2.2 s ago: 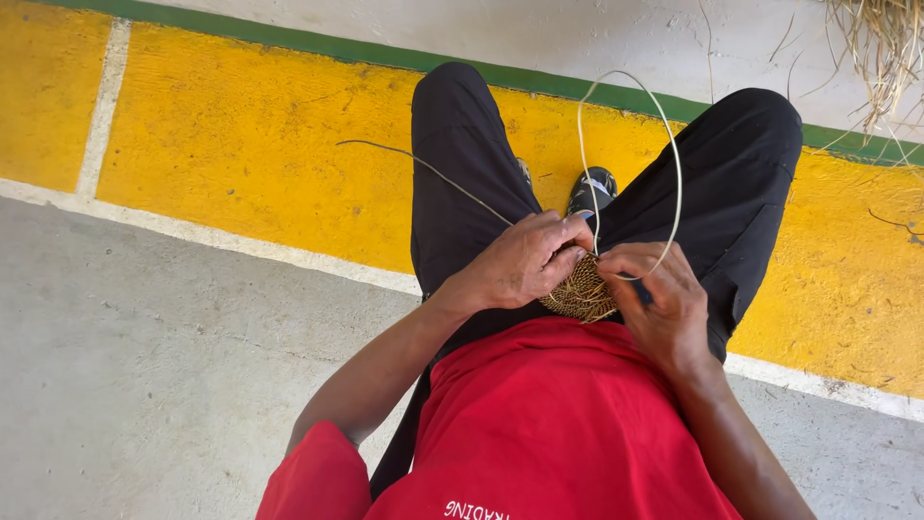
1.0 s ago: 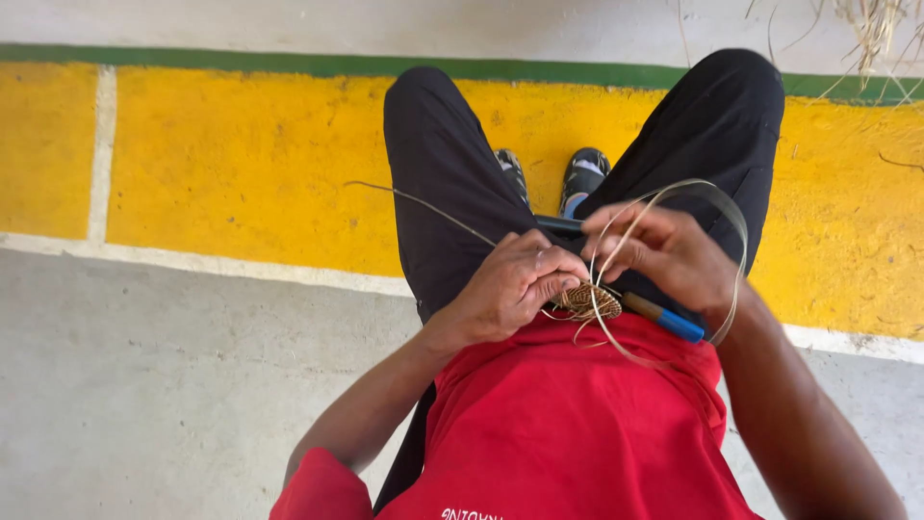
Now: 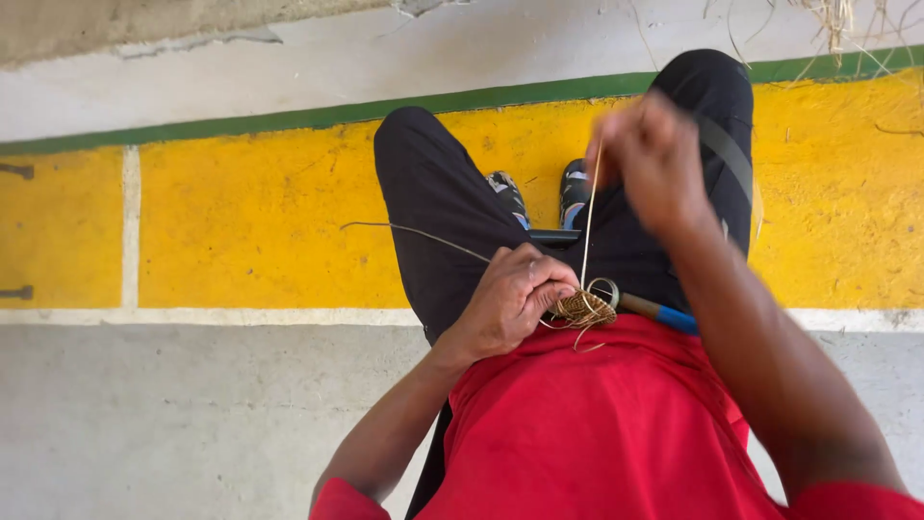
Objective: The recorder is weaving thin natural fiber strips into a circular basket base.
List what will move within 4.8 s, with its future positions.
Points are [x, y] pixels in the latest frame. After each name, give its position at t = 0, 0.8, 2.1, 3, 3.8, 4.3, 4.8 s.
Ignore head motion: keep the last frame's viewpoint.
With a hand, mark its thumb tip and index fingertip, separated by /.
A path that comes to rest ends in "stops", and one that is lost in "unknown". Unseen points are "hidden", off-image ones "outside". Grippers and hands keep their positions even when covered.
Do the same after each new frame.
round woven basket base: [579, 308] [584, 297] [575, 290] [570, 294] [581, 320] [573, 314] [561, 313]
long pale fiber strip: [592, 202] [485, 123] [647, 192] [708, 122] [641, 425] [655, 368] [635, 386]
left hand: [572, 287]/[573, 284] [572, 279]/[574, 275] [561, 247]/[567, 254] [570, 283]/[582, 245] [564, 329]/[565, 312] [560, 322]/[556, 303] [562, 325]/[541, 314]
right hand: [606, 126]/[606, 137] [565, 148]/[590, 168] [691, 302]/[682, 295] [591, 280]/[591, 270] [589, 313]/[572, 304] [596, 327]/[591, 307] [592, 337]/[591, 322]

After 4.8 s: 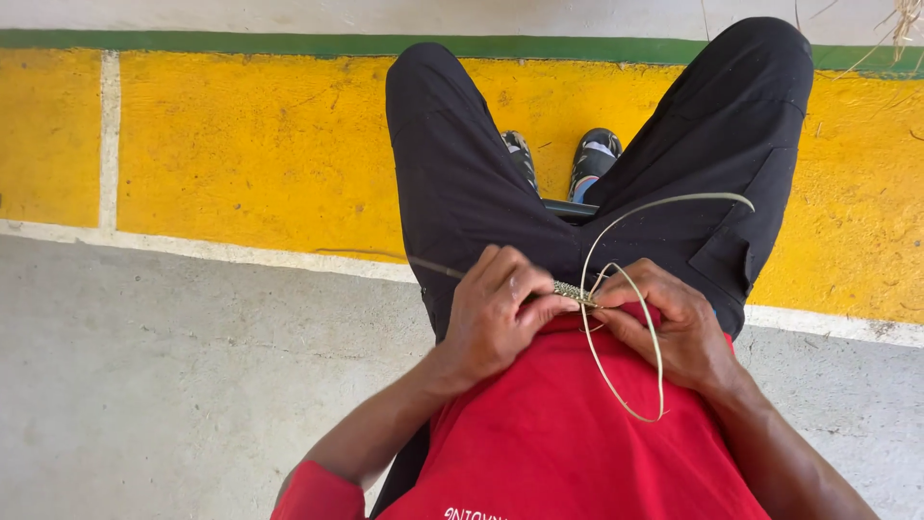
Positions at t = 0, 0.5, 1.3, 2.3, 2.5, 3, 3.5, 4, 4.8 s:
round woven basket base: [572, 293] [588, 288] [598, 294] [604, 282] [605, 281] [603, 267] [590, 269] [601, 271] [606, 275]
long pale fiber strip: [642, 376] [657, 288] [633, 193] [611, 245] [589, 113] [746, 91] [588, 247] [620, 108] outside
left hand: [572, 306]/[552, 292] [584, 273]/[594, 271] [580, 287]/[614, 278] [590, 272]/[613, 261] [588, 269]/[608, 262] [587, 242]/[598, 236] [576, 223]/[589, 232] [585, 236]/[591, 237] [591, 251]/[609, 227]
right hand: [601, 320]/[602, 304] [611, 239]/[620, 242] [662, 129]/[685, 164] [617, 186]/[640, 208] [632, 101]/[662, 139] outside/[882, 119] [662, 304]/[636, 299] [643, 277]/[645, 269] [635, 262]/[644, 249]

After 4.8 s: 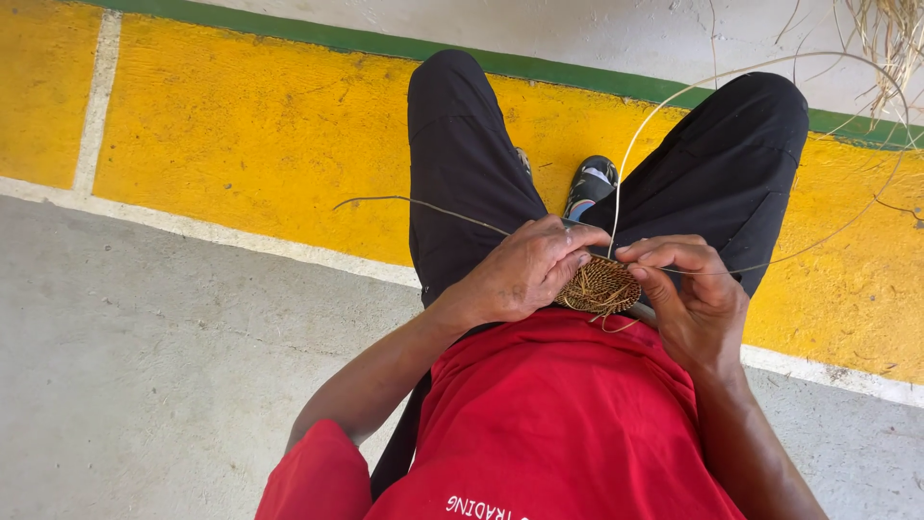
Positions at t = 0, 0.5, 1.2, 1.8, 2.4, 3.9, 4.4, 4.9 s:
round woven basket base: [598, 285] [588, 288] [591, 304] [592, 315] [597, 309] [610, 305] [609, 306] [585, 270]
long pale fiber strip: [852, 56] [857, 191] [758, 417] [667, 436] [632, 324] [712, 154] [618, 133] [808, 237]
left hand: [586, 260]/[605, 239] [584, 277]/[607, 244] [571, 301]/[610, 276] [573, 317]/[583, 308] [588, 297]/[597, 294] [596, 292]/[618, 288] [593, 294]/[615, 292] [583, 250]/[590, 242]
right hand: [630, 273]/[640, 262] [606, 287]/[611, 274] [620, 296]/[620, 285] [622, 253]/[614, 254] [613, 278]/[611, 275] [686, 170]/[675, 181] [659, 139]/[688, 185] [817, 267]/[785, 239]

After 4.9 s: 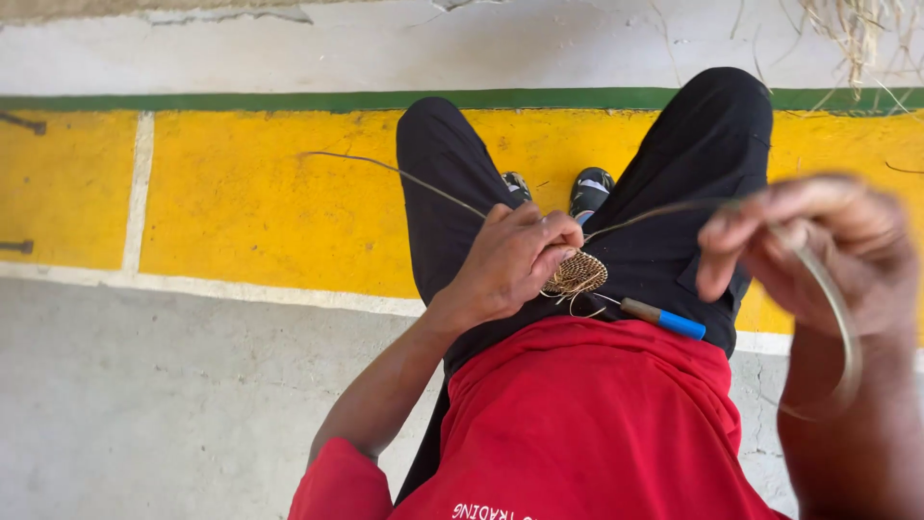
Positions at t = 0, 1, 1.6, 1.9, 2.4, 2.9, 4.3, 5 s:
round woven basket base: [573, 272] [563, 264] [563, 267] [562, 268] [561, 273] [556, 282] [561, 311] [562, 317]
long pale fiber strip: [751, 209] [695, 121] [682, 64] [684, 65] [694, 97] [822, 244] [651, 378] [684, 426]
left hand: [568, 253]/[574, 244] [560, 239]/[558, 236] [567, 263]/[559, 241] [568, 267]/[559, 244] [564, 270]/[562, 246] [553, 274]/[570, 236] [562, 313]/[561, 294] [546, 322]/[550, 310]
right hand: [764, 236]/[731, 214] [634, 289]/[634, 286] [609, 269]/[609, 255] [609, 272]/[608, 258] [578, 266]/[579, 253] [572, 278]/[574, 264] [576, 305]/[572, 296] [566, 309]/[564, 312]

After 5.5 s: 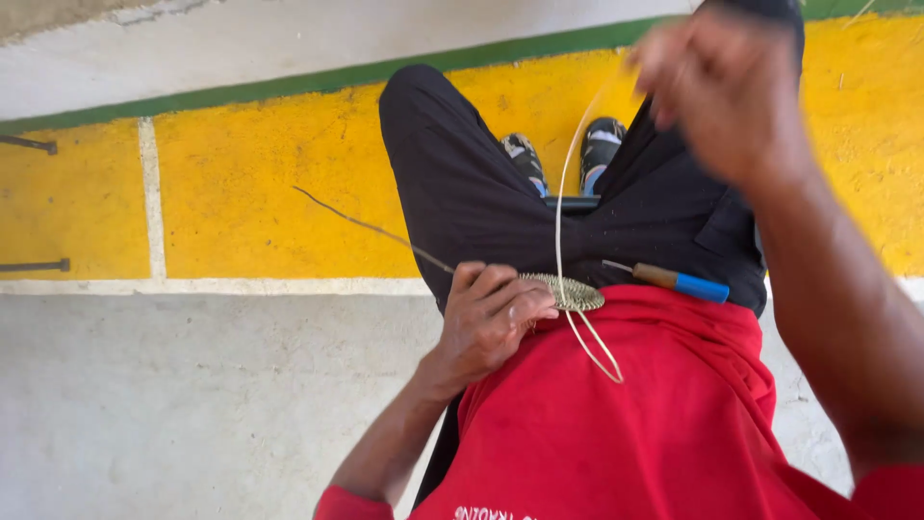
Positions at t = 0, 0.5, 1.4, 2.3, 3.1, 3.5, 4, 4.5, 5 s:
round woven basket base: [560, 292] [539, 292] [561, 277] [573, 268] [563, 259] [557, 267] [563, 261] [566, 262] [569, 273]
long pale fiber strip: [563, 181] [580, 211] [588, 188] [615, 269] [691, 70] [629, 306] [664, 220] [628, 29] [716, 402]
left hand: [547, 311]/[546, 300] [541, 312]/[521, 305] [561, 271]/[559, 263] [564, 250]/[563, 248] [551, 237]/[553, 230] [555, 250]/[557, 240] [551, 217]/[556, 232] [564, 250]/[564, 228] [554, 259]/[580, 227]
right hand: [642, 88]/[636, 102] [571, 310]/[574, 294] [610, 262]/[601, 273] [588, 214]/[581, 223] [874, 32]/[822, 38] [599, 260]/[585, 243] [824, 303]/[791, 310] [587, 248]/[588, 241] [609, 253]/[599, 240]

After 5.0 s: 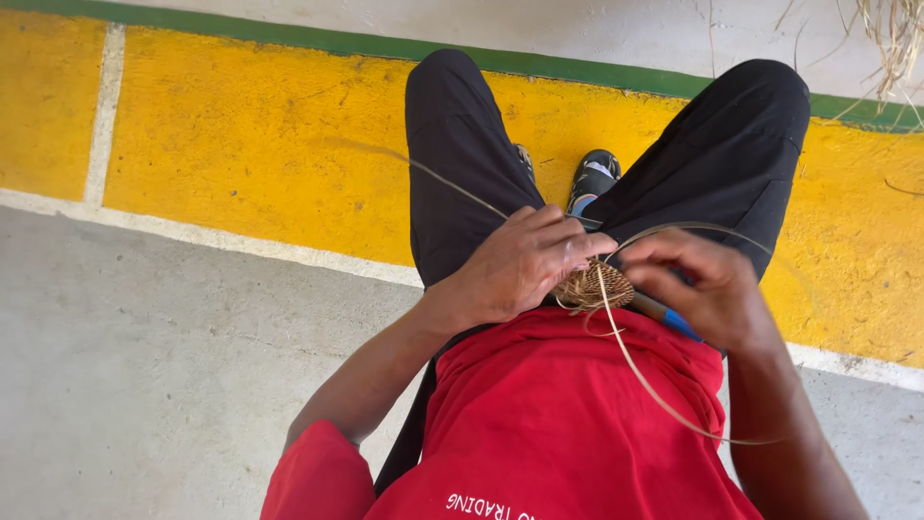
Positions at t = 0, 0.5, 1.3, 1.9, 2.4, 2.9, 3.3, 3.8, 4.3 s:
round woven basket base: [592, 285] [591, 311] [565, 296] [586, 298] [592, 287] [593, 276] [611, 278] [594, 275] [579, 275]
long pale fiber strip: [707, 430] [687, 431] [628, 399] [632, 222] [644, 276] [718, 301] [746, 169] [743, 152] [617, 121]
left hand: [579, 269]/[615, 242] [579, 318]/[580, 303] [557, 306]/[546, 293] [584, 290]/[590, 281] [590, 271]/[590, 263] [589, 261]/[592, 253] [605, 266]/[604, 258] [585, 246]/[601, 245] [588, 251]/[590, 244]
right hand: [630, 275]/[624, 260] [631, 244]/[624, 237] [588, 317]/[591, 298] [667, 169]/[664, 170] [634, 219]/[629, 220] [608, 245]/[602, 248] [641, 210]/[646, 242] outside/[872, 183] [612, 293]/[598, 290]

